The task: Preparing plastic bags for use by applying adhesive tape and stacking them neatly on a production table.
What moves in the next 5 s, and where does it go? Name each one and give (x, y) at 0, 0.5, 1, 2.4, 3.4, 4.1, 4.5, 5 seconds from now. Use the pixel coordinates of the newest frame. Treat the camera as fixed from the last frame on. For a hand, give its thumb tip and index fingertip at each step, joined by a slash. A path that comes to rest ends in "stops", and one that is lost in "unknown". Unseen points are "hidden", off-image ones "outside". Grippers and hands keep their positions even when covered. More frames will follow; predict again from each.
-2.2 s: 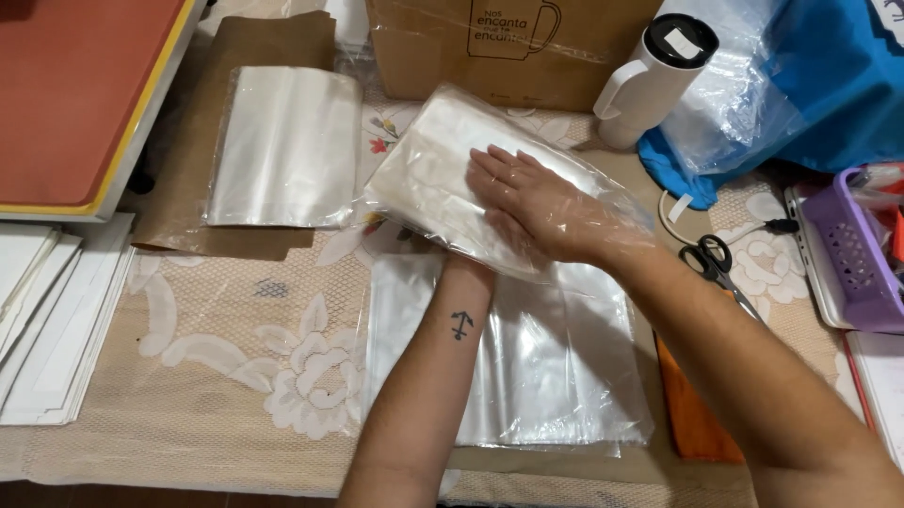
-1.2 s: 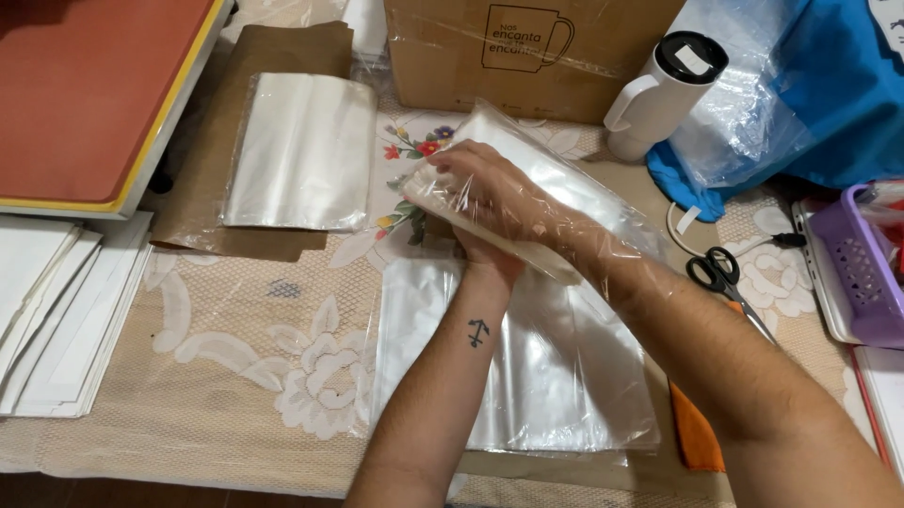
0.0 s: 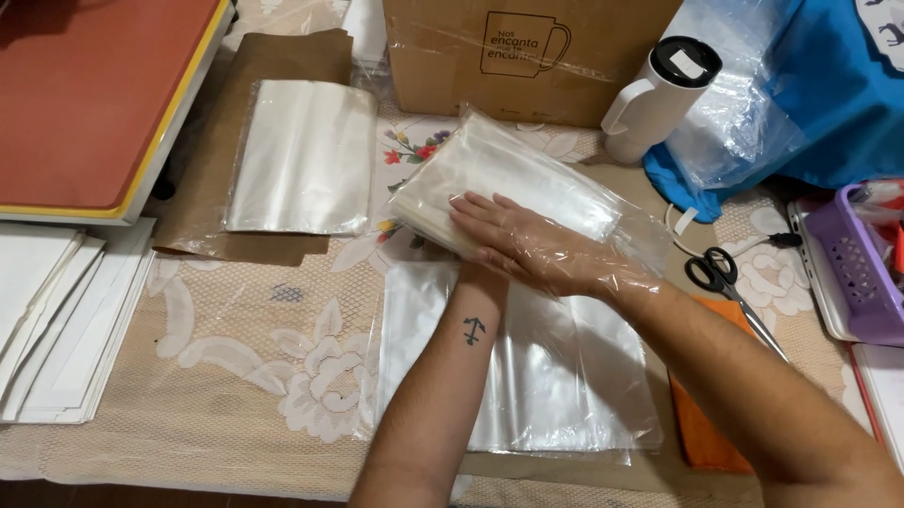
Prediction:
clear packet of small plastic bags: (506, 200) (495, 199) (490, 198) (520, 195) (531, 173) stops
roll of clear packing tape: hidden hidden hidden outside outside (722, 208) (607, 242) (627, 274)
left hand: (444, 250)/(432, 197) (434, 225)/(446, 168) (401, 185)/(441, 137) (545, 204)/(524, 164) (586, 201)/(593, 168) (620, 243)/(649, 188) (577, 252)/(580, 163) (561, 258)/(641, 192)
right hand: (483, 253)/(455, 213) (722, 172)/(684, 169) (592, 210)/(584, 228) (646, 197)/(681, 169) (840, 313)/(880, 311) (666, 262)/(655, 259) (602, 302)/(579, 287) (581, 326)/(631, 256)

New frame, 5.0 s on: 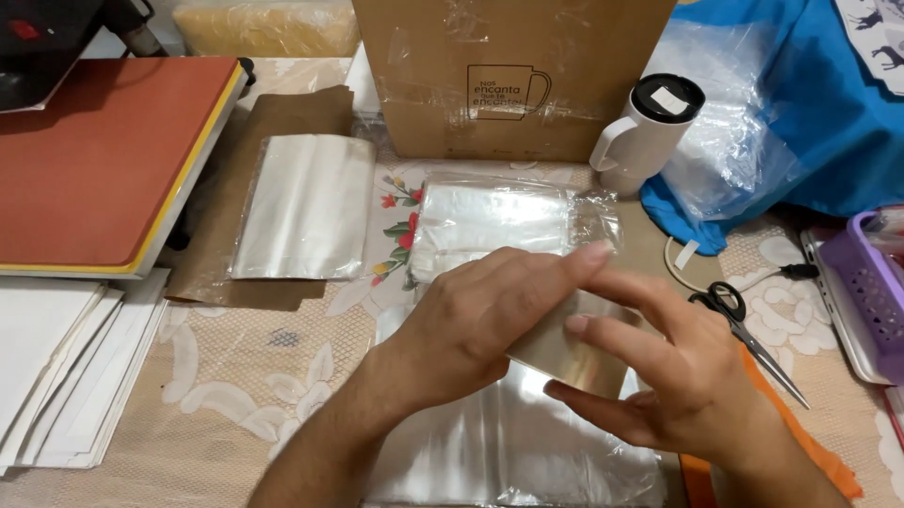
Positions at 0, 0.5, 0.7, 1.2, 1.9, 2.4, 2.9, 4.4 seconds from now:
roll of clear packing tape: (572, 339) (562, 299) (566, 287) (541, 299) (575, 365) (567, 388) (584, 374) (523, 352)
left hand: (525, 313)/(584, 254) (532, 280)/(533, 211) (536, 289)/(538, 211) (505, 275)/(530, 214) (542, 313)/(588, 284) (549, 326)/(554, 329) (539, 307)/(553, 304) (472, 322)/(508, 328)
right hand: (549, 384)/(587, 314) (581, 381)/(652, 310) (568, 351)/(624, 295) (534, 375)/(584, 321) (627, 389)/(639, 303) (615, 376)/(593, 303) (631, 334)/(597, 282) (720, 306)/(742, 297)

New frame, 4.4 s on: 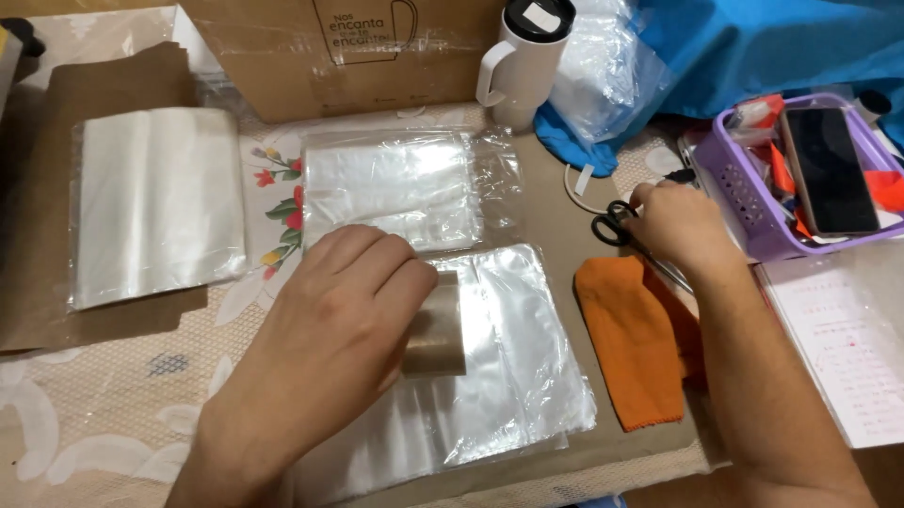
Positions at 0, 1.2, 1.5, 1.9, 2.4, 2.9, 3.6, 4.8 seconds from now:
roll of clear packing tape: (428, 325) (442, 350) (443, 356) (449, 343) (449, 351) (447, 347) (448, 345) (445, 336)
black-handled scissors: (638, 247) (670, 235) (687, 195) (688, 182) (631, 228) (626, 220) (548, 307) (536, 302)
left hand: (369, 302)/(409, 301) (426, 298)/(428, 320) (436, 313)/(439, 325) (429, 307)/(440, 322) (447, 304)/(447, 323) (451, 295)/(450, 309) (442, 296)/(452, 304) (454, 277)/(452, 287)
right hand: (621, 225)/(640, 212) (672, 208)/(641, 205) (733, 158)/(690, 155) (745, 164)/(738, 155) (678, 249)/(668, 226) (658, 253)/(638, 225) (560, 376)/(557, 319) (550, 347)/(545, 318)

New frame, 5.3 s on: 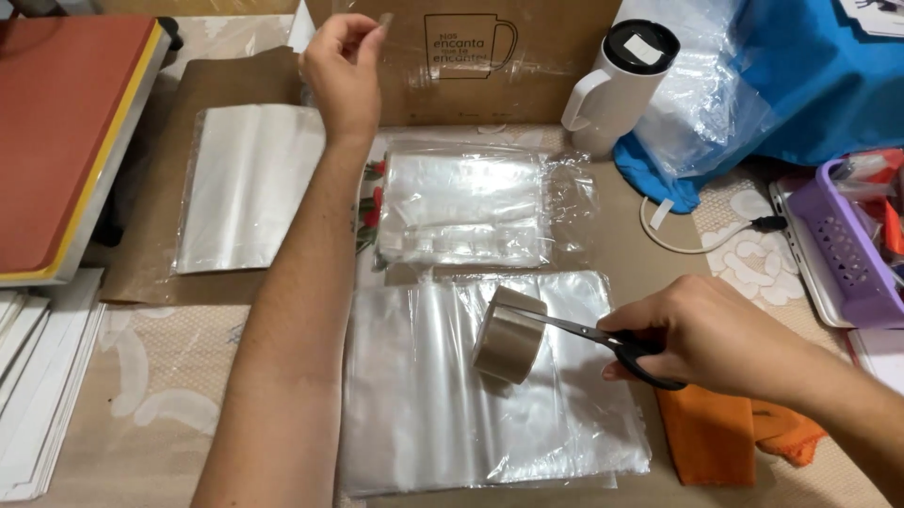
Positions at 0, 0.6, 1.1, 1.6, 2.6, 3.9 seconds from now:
black-handled scissors: (593, 334) (593, 325) (588, 319) (624, 301) (597, 321) (586, 365)
small strip of clear tape: (383, 24) (360, 15) hidden hidden hidden hidden
left hand: (383, 28)/(382, 30) (369, 17)/(342, 28) (529, 320)/(529, 304) (525, 301)/(528, 294) (531, 301)/(525, 301) (531, 312)/(519, 313)
right hand: (606, 377)/(603, 345) (610, 368)/(605, 341) (623, 350)/(611, 331) (663, 333)/(644, 287) (540, 378)/(576, 326) (539, 380)/(569, 340)

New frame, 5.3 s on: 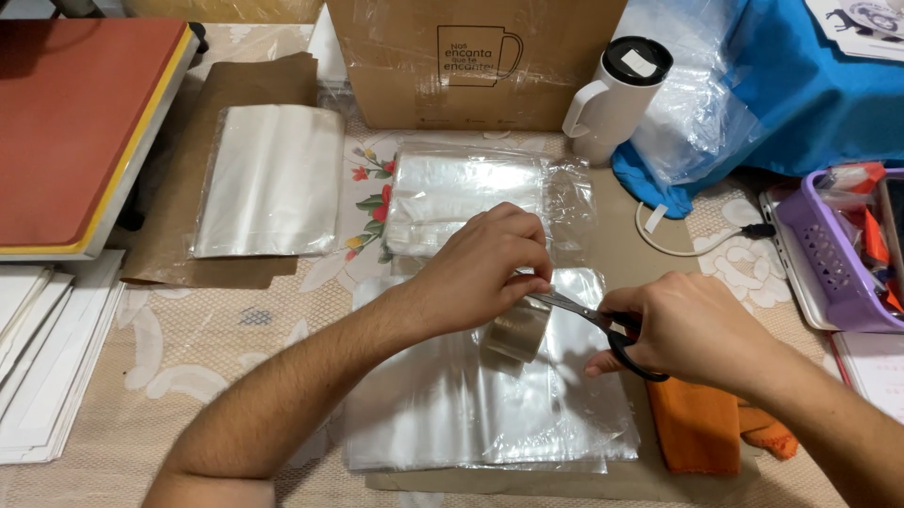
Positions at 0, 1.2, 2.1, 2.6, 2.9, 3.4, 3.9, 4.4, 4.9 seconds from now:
roll of clear packing tape: (514, 327) (517, 320) (525, 316) (524, 315) (523, 315) (523, 313) (714, 307) (739, 309) (763, 310)
black-handled scissors: (593, 316) (601, 309) (639, 294) stops
left hand: (551, 291)/(542, 287) (534, 294)/(541, 202) (525, 285)/(518, 197) (519, 275)/(503, 188) (521, 277)/(503, 187) (520, 276)/(504, 184) (512, 265)/(529, 203) (540, 306)/(565, 264) (555, 307)/(566, 233)
right hand: (586, 376)/(613, 328) (597, 356)/(632, 331) (544, 289)/(566, 286) (551, 286)/(562, 287) (550, 284)/(553, 276) (536, 298)/(572, 285) (674, 330)/(700, 308) (621, 298)/(638, 257) (613, 266)/(620, 263)

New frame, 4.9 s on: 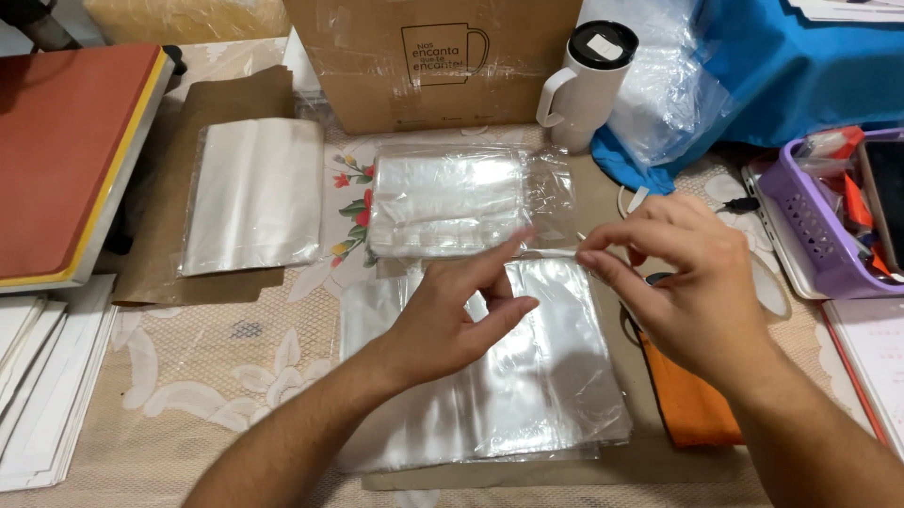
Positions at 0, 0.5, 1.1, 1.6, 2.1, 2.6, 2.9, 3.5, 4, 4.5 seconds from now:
clear packet of small plastic bags: (455, 203) (456, 203) (462, 206) (466, 154) (409, 134) (427, 163) (471, 212) (464, 309) stops
small strip of clear tape: (554, 248) hidden hidden hidden (513, 25) (480, 15) (558, 134) hidden hidden hidden
left hand: (528, 302)/(532, 227) (534, 268)/(539, 264) (523, 211)/(529, 221) (395, 64)/(411, 77) (316, 58)/(315, 52) (405, 216)/(387, 175) (397, 243)/(410, 226) (403, 408)/(423, 377) (386, 414)/(395, 408) (383, 426)/(389, 416)
right hand: (580, 257)/(587, 254) (636, 230)/(664, 168) (629, 215)/(660, 147) (530, 209)/(584, 89) (490, 95)/(537, 42) (456, 78)/(506, 27) (534, 198)/(575, 125) (560, 413)/(539, 396) (562, 446)/(549, 431) (574, 442)/(567, 425)

